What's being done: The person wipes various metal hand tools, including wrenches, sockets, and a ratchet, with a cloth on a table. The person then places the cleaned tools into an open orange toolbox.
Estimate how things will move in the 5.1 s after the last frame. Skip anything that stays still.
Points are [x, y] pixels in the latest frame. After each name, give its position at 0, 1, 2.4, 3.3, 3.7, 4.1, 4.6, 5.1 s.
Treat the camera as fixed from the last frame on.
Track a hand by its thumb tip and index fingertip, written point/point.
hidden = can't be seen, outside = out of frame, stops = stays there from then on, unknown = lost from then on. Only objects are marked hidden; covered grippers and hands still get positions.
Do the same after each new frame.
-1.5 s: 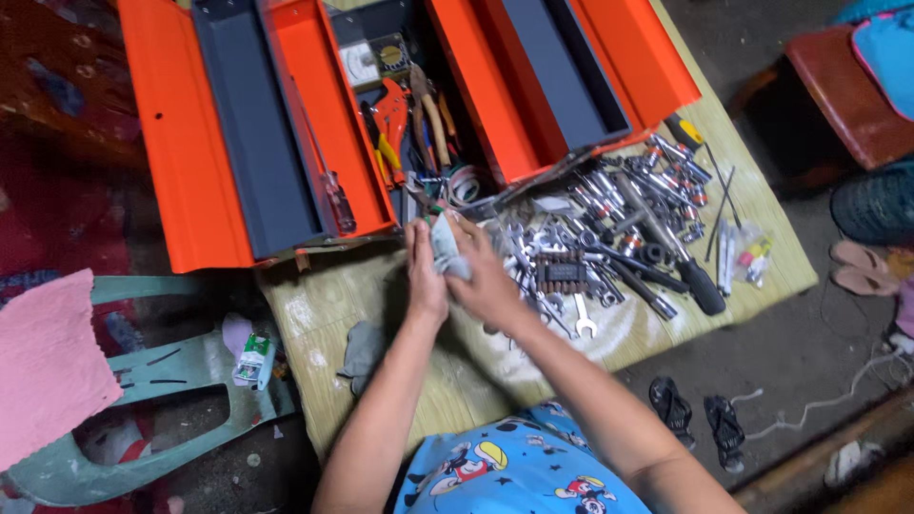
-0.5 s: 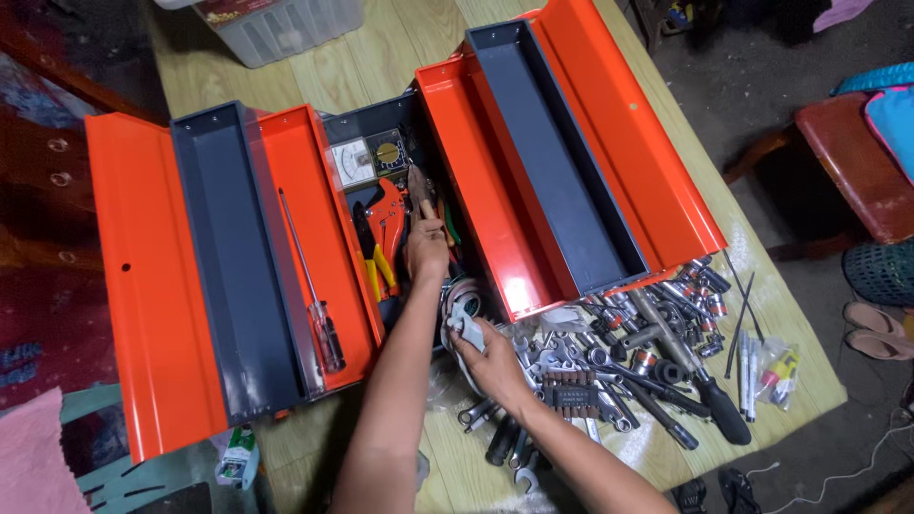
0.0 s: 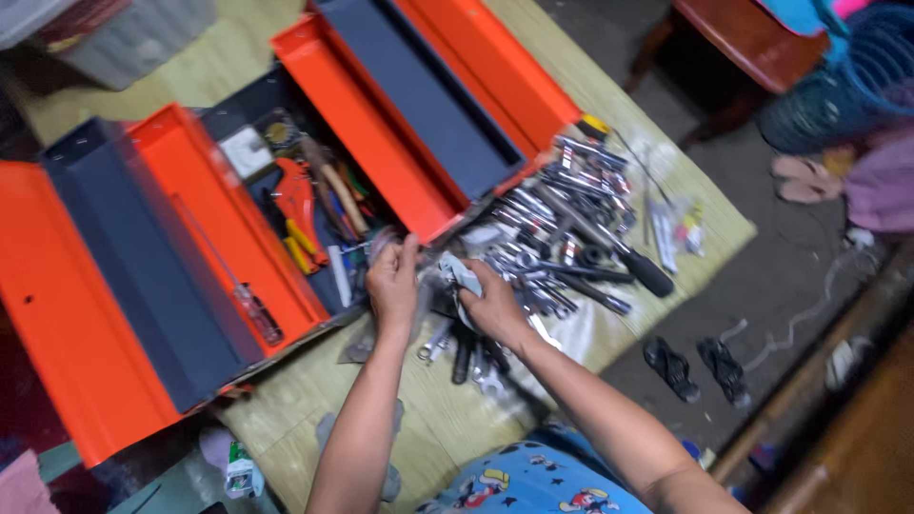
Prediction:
light blue wiping cloth: [458, 274] [640, 257] [547, 392] [395, 403] [367, 429] [356, 415] [353, 493] [365, 420]
large ratchet with smooth black handle: [617, 250] [605, 245] [485, 333] [416, 420] [366, 340] [391, 319] [340, 315] [331, 363]
left hand: [411, 239]/[417, 258] [535, 275]/[532, 259] [490, 315]/[501, 301] [411, 370]/[425, 380] [347, 365]/[376, 342] [395, 369]/[372, 351] [329, 357]/[343, 326] [354, 357]/[351, 336]
right hand: [464, 292]/[458, 265] [622, 272]/[637, 251] [546, 301]/[526, 304] [394, 252]/[384, 269] [399, 266]/[375, 284] [391, 284]/[379, 298] [397, 361]/[375, 322] [400, 363]/[391, 346]

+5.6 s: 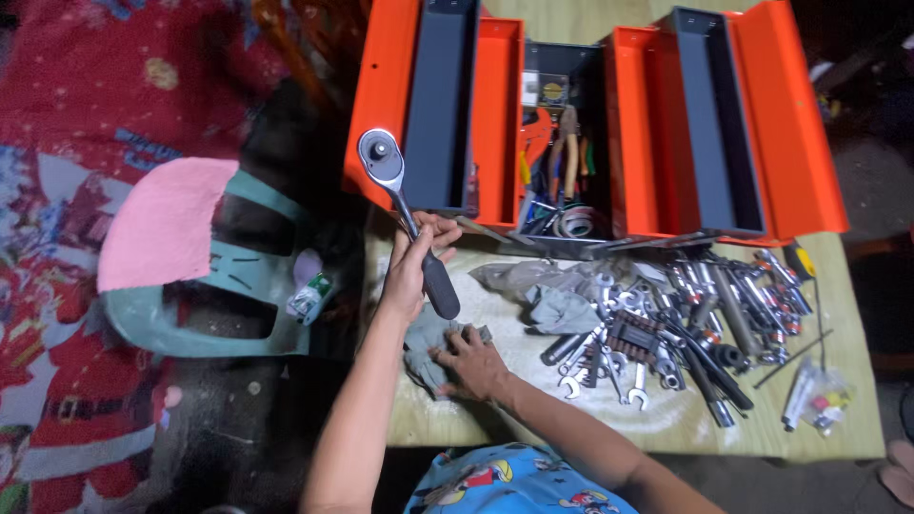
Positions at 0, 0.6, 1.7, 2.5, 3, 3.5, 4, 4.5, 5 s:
grey-green rag: [431, 350] [446, 302] [477, 305] [477, 308] [482, 309] [478, 299] [457, 300] [463, 313] [463, 313]
large ratchet with smooth black handle: [408, 221] [423, 217] [421, 207] [426, 208] [431, 200] [449, 185] [438, 207] [486, 208] [557, 228]
left hand: [425, 228]/[433, 219] [439, 236]/[449, 245] [400, 157]/[423, 196] [417, 168]/[432, 202] [408, 157]/[433, 197] [440, 170]/[466, 185] [415, 185]/[458, 200] [472, 195]/[506, 200] [556, 243]/[567, 253]
right hand: [442, 392]/[431, 350] [436, 300]/[441, 250] [458, 295]/[458, 262] [478, 275]/[482, 265] [477, 274]/[457, 251] [495, 246]/[473, 244] [451, 289]/[466, 262] [510, 258]/[497, 255] [572, 284]/[566, 268]

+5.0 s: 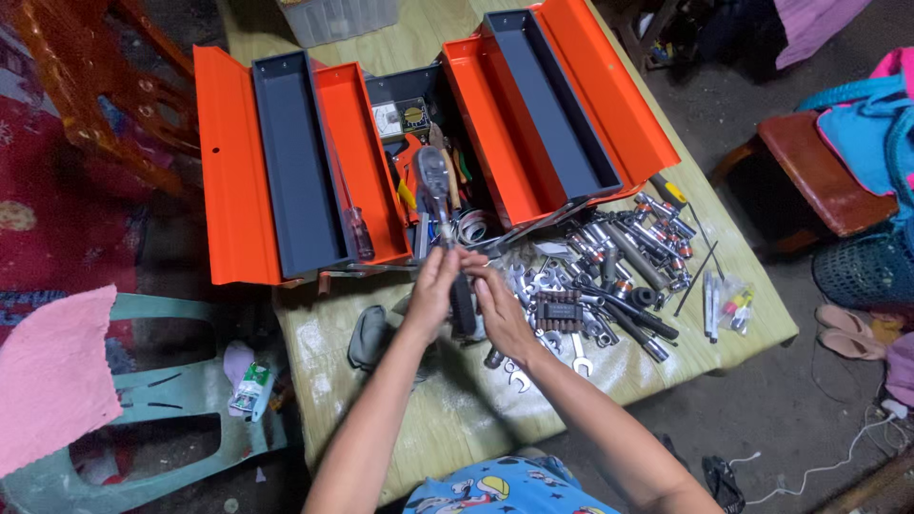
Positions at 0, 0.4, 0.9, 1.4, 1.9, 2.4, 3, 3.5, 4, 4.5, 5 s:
light blue wiping cloth: [477, 323] [487, 276] [510, 241] [555, 233] [523, 191] [506, 225] [536, 210] [567, 179] [565, 173] [559, 182] [563, 190]
large ratchet with smooth black handle: [447, 237] [437, 235] [485, 203] [467, 212] [498, 251] [485, 257] [508, 238] [499, 154] [508, 153] [518, 146] [521, 151]
left hand: [450, 251]/[465, 257] [434, 251]/[450, 257] [502, 248]/[503, 231] [471, 240]/[484, 239] [502, 272]/[510, 288] [478, 255]/[496, 274] [503, 239]/[517, 258] [525, 171]/[512, 173] [527, 172]/[503, 164] [539, 175]/[518, 159] [541, 189]/[527, 172]
right hand: [479, 283]/[471, 270] [501, 307]/[496, 287] [518, 234]/[494, 243] [571, 248]/[547, 242] [539, 163]/[512, 168] [516, 209]/[500, 230] [519, 216]/[513, 230] [547, 216]/[556, 201] [542, 213]/[556, 210] [540, 214]/[556, 216] [551, 223]/[557, 216]

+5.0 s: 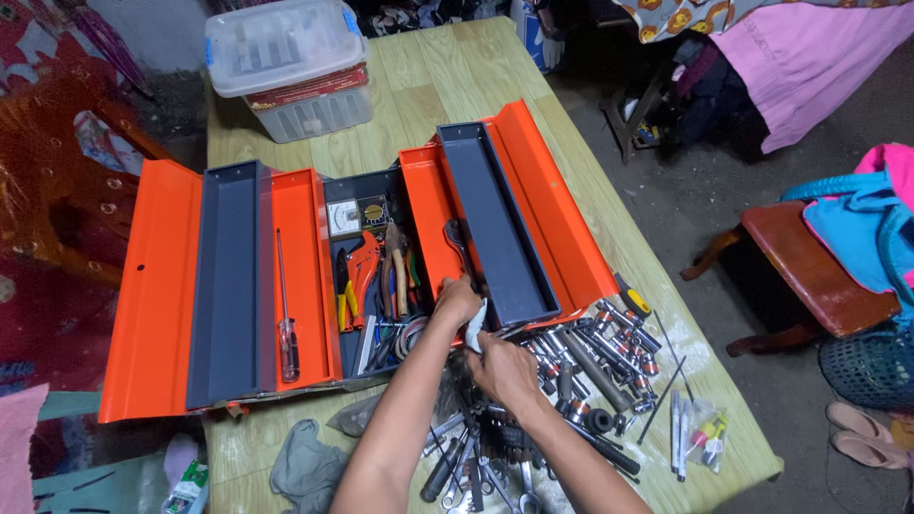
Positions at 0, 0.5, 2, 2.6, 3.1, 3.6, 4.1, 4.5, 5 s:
light blue wiping cloth: [476, 326] [478, 355] [551, 415] [596, 395] [576, 398] [643, 409] [643, 409] [643, 409] [569, 381]
left hand: [478, 299]/[467, 278] [482, 312]/[480, 323] [521, 387]/[513, 375] [530, 396]/[524, 389] [526, 402]/[520, 392] [538, 446]/[517, 390] [509, 436]/[498, 393] [507, 434]/[497, 393] [527, 391]/[514, 372]
right hand: [469, 355]/[479, 344] [472, 376]/[477, 357] [566, 407]/[562, 392] [588, 398]/[603, 387] [585, 404]/[583, 385] [579, 409]/[583, 385] [586, 381]/[586, 370] [567, 401]/[565, 387] [557, 387]/[556, 371]

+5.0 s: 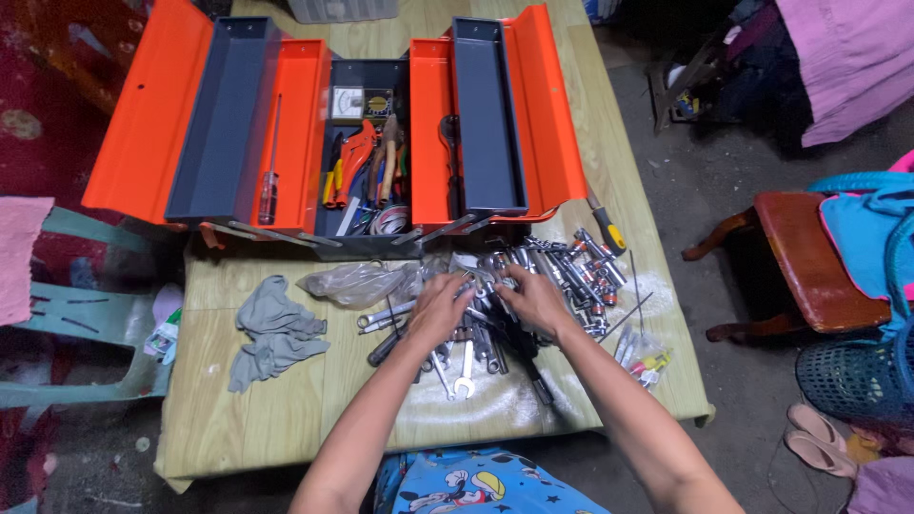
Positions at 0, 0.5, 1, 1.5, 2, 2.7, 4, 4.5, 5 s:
light blue wiping cloth: [508, 286] [434, 277] [370, 279] [358, 303] [370, 293] [350, 251] [350, 269] [317, 261] [251, 236]
slim ratchet with ribbed black grip: [471, 317] [402, 303] [329, 331] [324, 319] [344, 314] [358, 314] [343, 294] [325, 285] [282, 254]
left hand: [472, 294]/[466, 277] [399, 258]/[419, 264] [355, 277]/[360, 290] [333, 264]/[339, 282] [346, 257]/[350, 273] [374, 255]/[391, 248] [337, 306]/[344, 302] [329, 294]/[340, 294] [294, 275]/[302, 256]
right hand: [498, 290]/[502, 280] [453, 250]/[447, 235] [404, 221]/[384, 239] [384, 248]/[373, 254] [394, 246]/[383, 252] [356, 244]/[365, 211] [379, 190]/[364, 211] [332, 191]/[334, 186] [255, 219]/[284, 170]

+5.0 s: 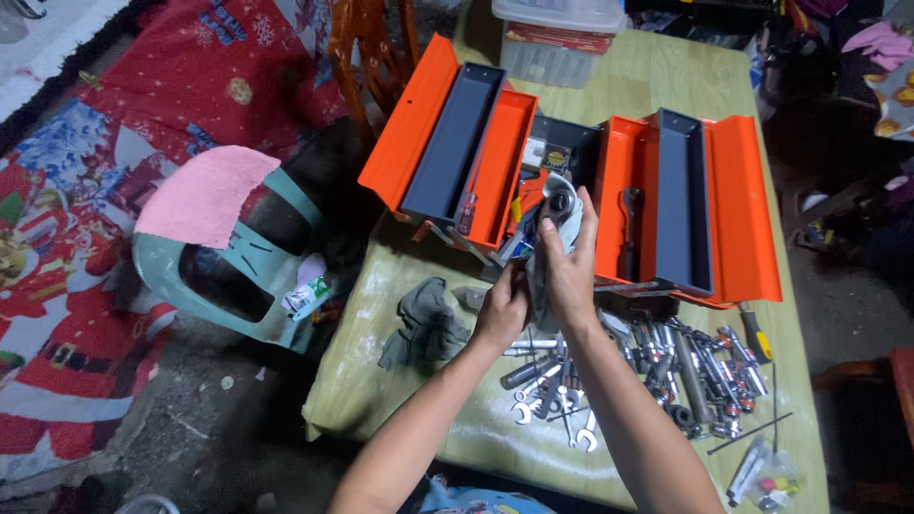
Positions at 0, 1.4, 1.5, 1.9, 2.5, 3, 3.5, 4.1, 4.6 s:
light blue wiping cloth: [554, 236] [554, 204] [553, 204] [552, 193] [435, 199] [391, 150] [460, 138] [633, 142] [620, 156]
slim ratchet with ribbed black grip: [537, 257] [539, 215] [538, 214] [538, 208] [419, 181] [375, 147] [445, 121] [607, 99] [609, 93]
left hand: [529, 278]/[536, 263] [529, 250]/[532, 227] [528, 251]/[531, 228] [529, 239]/[533, 218] [427, 202]/[435, 199] [383, 172]/[384, 167] [447, 142]/[459, 144] [610, 113]/[619, 114] [601, 105]/[619, 111]
right hand: [547, 222]/[581, 189] [535, 207]/[560, 181] [533, 205]/[556, 180] [531, 197]/[556, 170] [448, 215]/[437, 193] [391, 157]/[395, 141] [457, 161]/[467, 132] [637, 126]/[618, 134] [620, 157]/[617, 157]

